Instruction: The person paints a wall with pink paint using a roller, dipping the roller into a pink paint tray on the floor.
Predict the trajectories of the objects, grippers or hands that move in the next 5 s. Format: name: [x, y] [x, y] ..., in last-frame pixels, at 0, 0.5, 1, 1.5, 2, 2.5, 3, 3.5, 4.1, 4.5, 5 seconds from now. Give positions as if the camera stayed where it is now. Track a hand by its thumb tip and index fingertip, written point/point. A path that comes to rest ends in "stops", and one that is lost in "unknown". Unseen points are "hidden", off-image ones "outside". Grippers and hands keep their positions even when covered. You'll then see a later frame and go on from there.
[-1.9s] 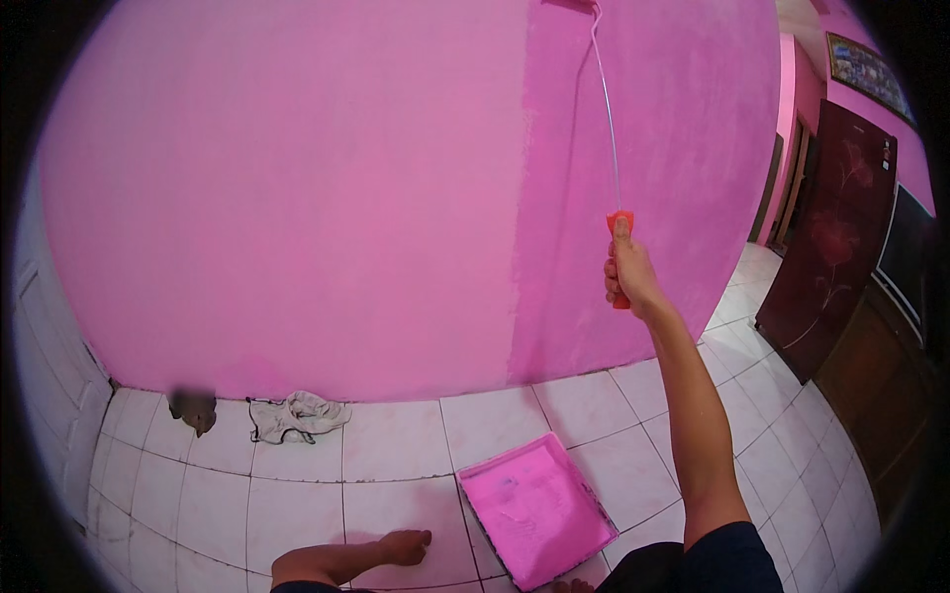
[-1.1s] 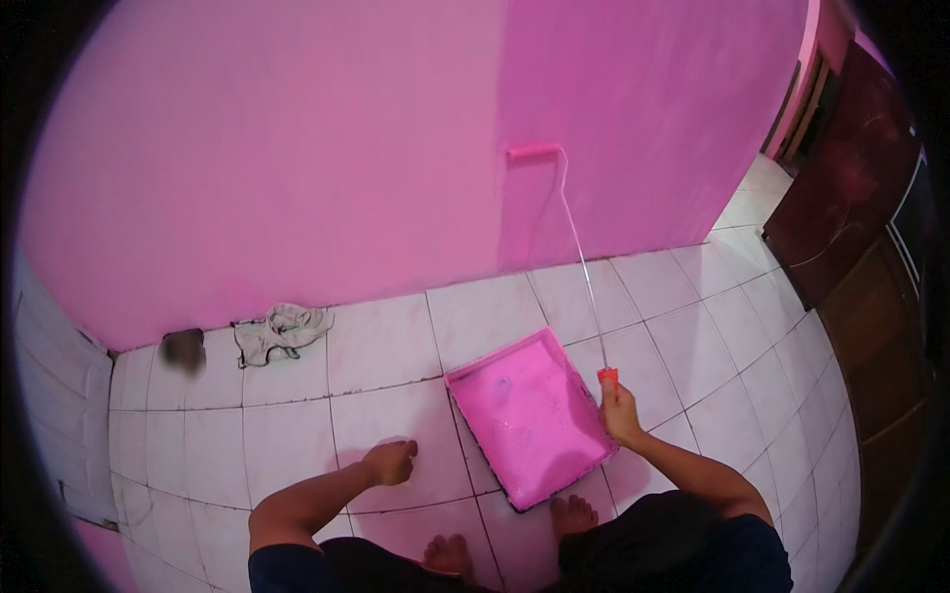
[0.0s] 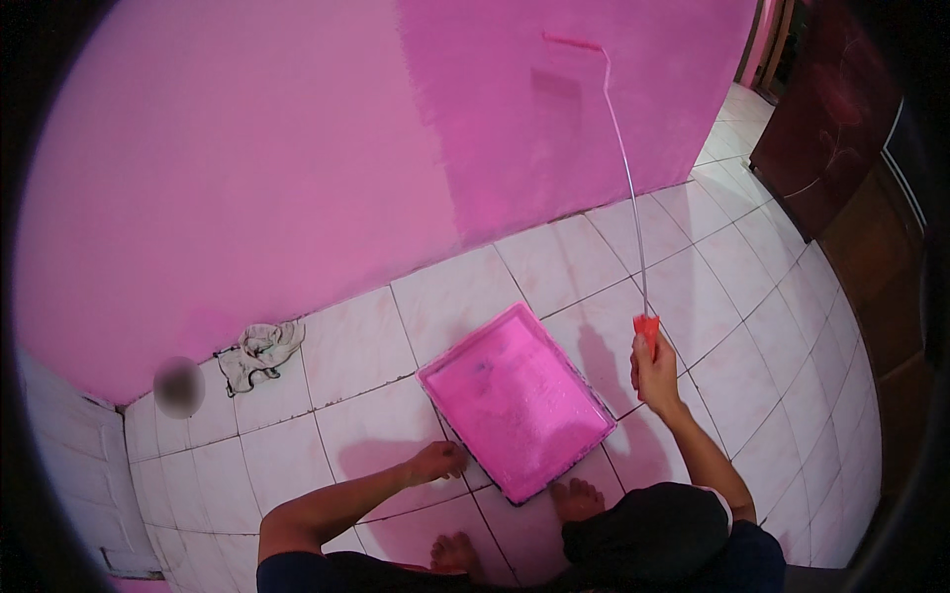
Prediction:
long-handled paint roller with orange grip: [631, 193] [623, 147] [590, 314] [574, 439] [574, 432] [620, 449] [608, 392] [637, 445] [621, 452] [615, 448] [553, 389]
pink paint tray: [517, 402] [517, 402] [517, 402] [517, 402] [521, 400] [523, 401] [523, 401] [520, 401] [522, 399] [495, 402] [446, 419]
left hand: [462, 460]/[465, 460] [409, 485]/[409, 486] [428, 485]/[427, 483] [482, 471]/[481, 465] [508, 468]/[510, 468] [499, 449]/[503, 459] [496, 442]/[499, 454] [491, 440]/[494, 453] [495, 441]/[498, 448] [449, 444]/[454, 459] [369, 519]/[376, 511]
right hand: [639, 335]/[634, 339] [648, 281]/[635, 301] [635, 437]/[644, 430] [573, 496]/[574, 490] [574, 493]/[580, 488] [575, 495]/[581, 488] [687, 466]/[703, 459] [576, 494]/[581, 487] [569, 493]/[576, 488] [689, 502]/[696, 498] [634, 489]/[640, 484]

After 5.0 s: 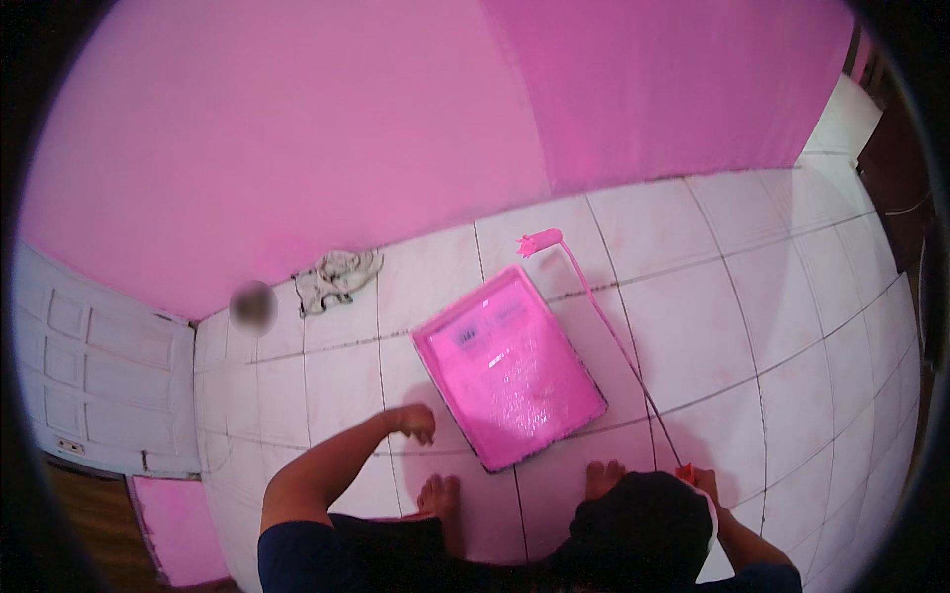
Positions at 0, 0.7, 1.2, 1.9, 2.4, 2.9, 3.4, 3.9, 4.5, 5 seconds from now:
long-handled paint roller with orange grip: [626, 359] outside outside hidden [582, 124] outside [613, 134] outside [612, 183] [558, 58]
left hand: [417, 446]/[426, 440] [440, 401]/[442, 397] [461, 399]/[457, 393] [463, 400]/[452, 395] [445, 400]/[432, 397] [434, 409]/[430, 401] [439, 410]/[429, 402] [433, 405]/[426, 403] [423, 404]/[418, 403] [433, 407]/[425, 401]
right hand: [670, 488]/[678, 484] [623, 119]/[630, 154] [529, 140]/[550, 150] outside [588, 292]/[608, 291] [557, 155]/[584, 160] [622, 287]/[642, 286] [554, 142]/[584, 143] [620, 324]/[642, 322] [581, 223]/[606, 221]

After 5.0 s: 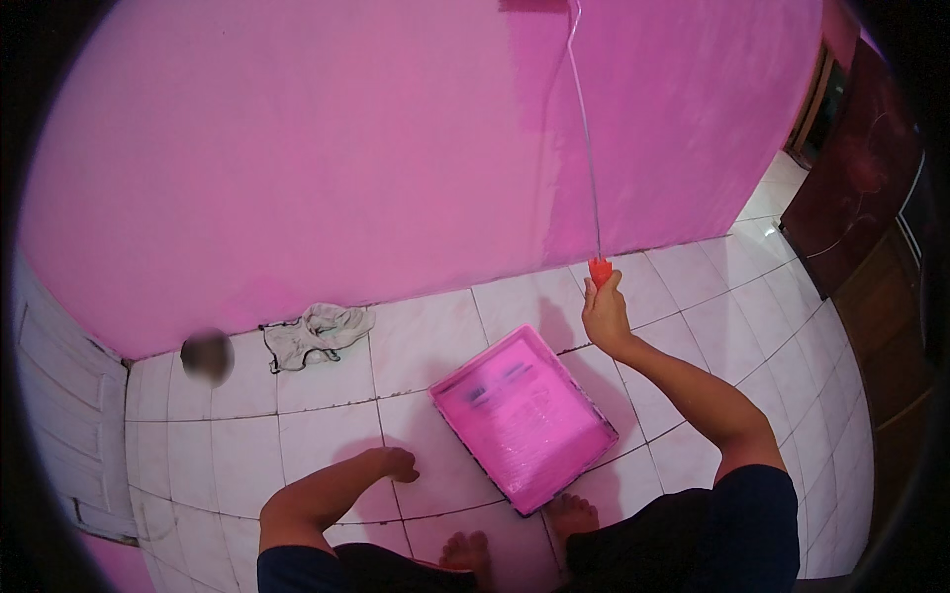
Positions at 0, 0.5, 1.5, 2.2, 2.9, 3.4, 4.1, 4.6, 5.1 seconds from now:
long-handled paint roller with orange grip: [588, 148] [608, 285] [674, 201] [655, 197] [631, 202] [587, 210] [632, 213] [651, 220] [555, 226]
left hand: [420, 476]/[406, 471] [428, 475]/[409, 470] [414, 483]/[401, 478] [432, 482]/[417, 484] stops
right hand: [592, 285]/[610, 283] [626, 392]/[640, 389] [754, 297]/[761, 289] [757, 271]/[761, 258] [741, 260]/[742, 245] [704, 257]/[705, 241] [737, 271]/[740, 259] [750, 286]/[754, 276] [683, 272]/[683, 259]

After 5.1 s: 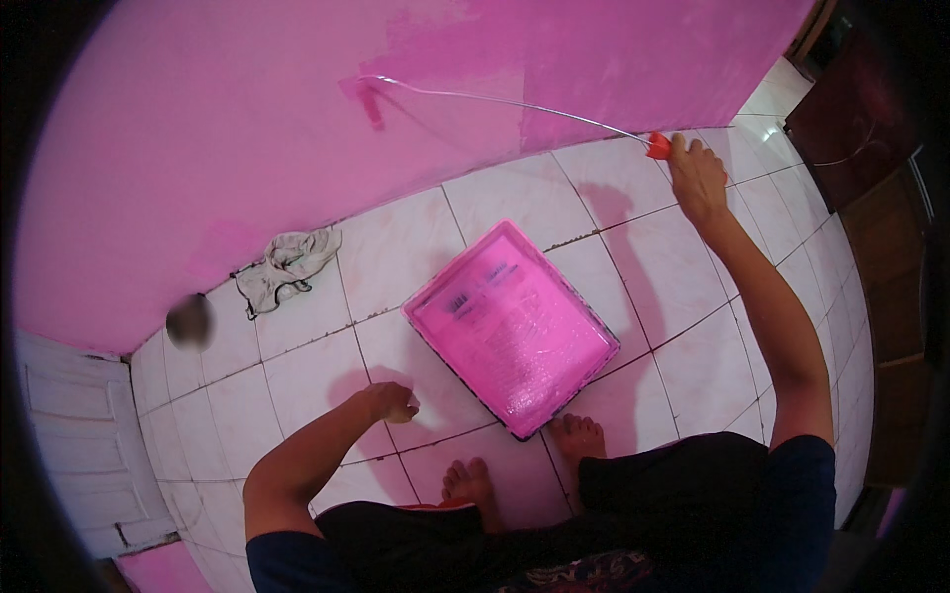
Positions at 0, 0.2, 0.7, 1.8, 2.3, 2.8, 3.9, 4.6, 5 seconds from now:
long-handled paint roller with orange grip: [527, 105] [567, 104] [603, 106] [557, 116] [573, 115] [570, 123] [610, 337] [571, 364] [622, 379]
pink paint tray: [511, 328] [511, 328] [511, 328] [511, 328] [511, 328] [511, 328] [511, 328] [527, 318] [528, 318]
left hand: [416, 412]/[410, 407] [416, 413]/[408, 409] [414, 413]/[409, 408] [408, 416]/[405, 411] [410, 416]/[407, 411] [411, 414]/[410, 413] [456, 382]/[459, 385] [491, 389]/[499, 386] [494, 387]/[501, 386]
right hand: [685, 157]/[685, 143] [712, 169]/[711, 156] [731, 184]/[736, 176] [694, 185]/[696, 175] [712, 188]/[713, 176] [703, 194]/[704, 183] [700, 430]/[719, 423] [670, 442]/[691, 435] [726, 450]/[736, 442]

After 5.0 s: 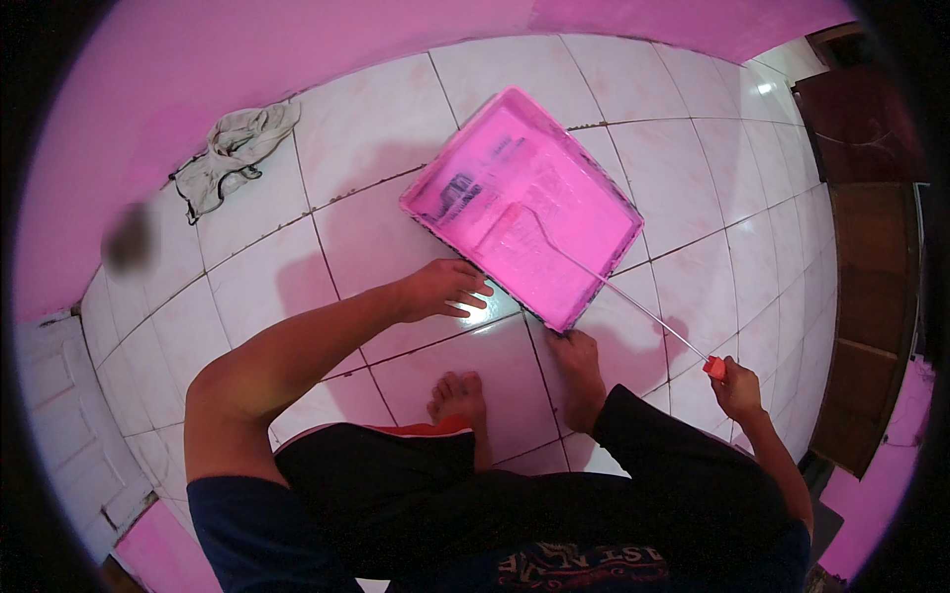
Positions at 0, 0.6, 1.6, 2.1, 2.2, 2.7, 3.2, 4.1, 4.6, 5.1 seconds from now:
long-handled paint roller with orange grip: [612, 286] [621, 289] [622, 220] [615, 201] [616, 210] [669, 276] [636, 246] [589, 242] [601, 137] [592, 80]
pink paint tray: [522, 208] [526, 206] [525, 205] [523, 205] [524, 205] [528, 205] [528, 203] [476, 224] [472, 214] [472, 214]
left hand: [483, 285]/[488, 284] [479, 281]/[483, 283] [472, 277]/[473, 277] [471, 272]/[472, 274] [472, 269]/[472, 273] [470, 260]/[470, 269] [468, 260]/[469, 269] [399, 255]/[403, 272] [367, 299]/[364, 284] [386, 358]/[361, 305]
right hand: [714, 379]/[724, 372] [714, 380]/[719, 376] [717, 321]/[722, 324] [711, 294]/[716, 296] [715, 306]/[720, 307] [745, 363]/[749, 362] [725, 332]/[729, 331] [699, 349]/[703, 343] [682, 301]/[685, 291] [617, 220]/[611, 227]

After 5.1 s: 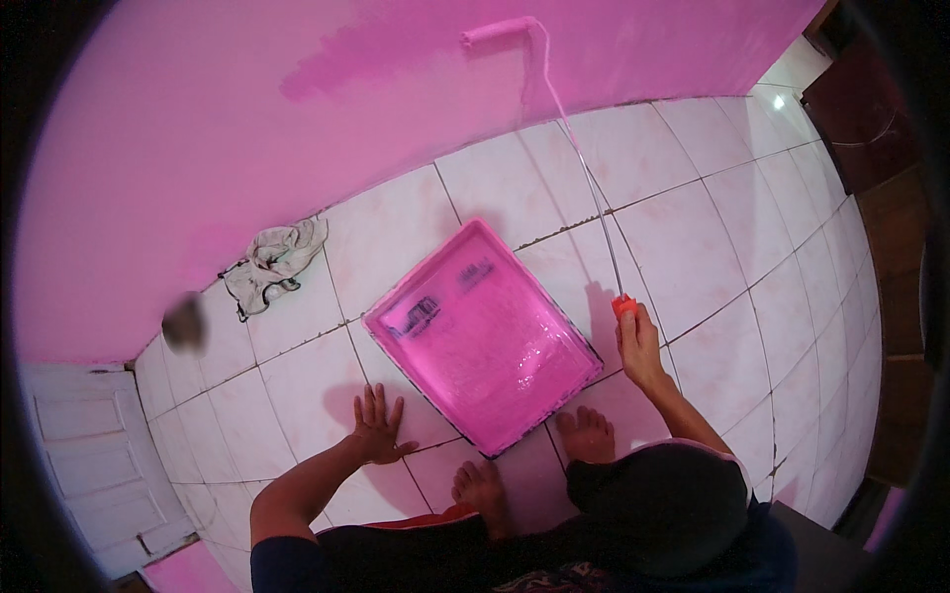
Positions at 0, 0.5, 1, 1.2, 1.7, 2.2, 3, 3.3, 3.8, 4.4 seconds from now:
long-handled paint roller with orange grip: [586, 170] [567, 207] [562, 220] [570, 232] [566, 238] [571, 233] [588, 206] [575, 222] [589, 204] [566, 231]
right hand: [624, 313]/[620, 319] [603, 323]/[606, 328] [591, 337]/[592, 344] [602, 340]/[602, 347] [604, 333]/[604, 346] [608, 326]/[609, 341] [631, 322]/[626, 340] [617, 321]/[618, 338] [632, 316]/[633, 334] [605, 330]/[609, 344]

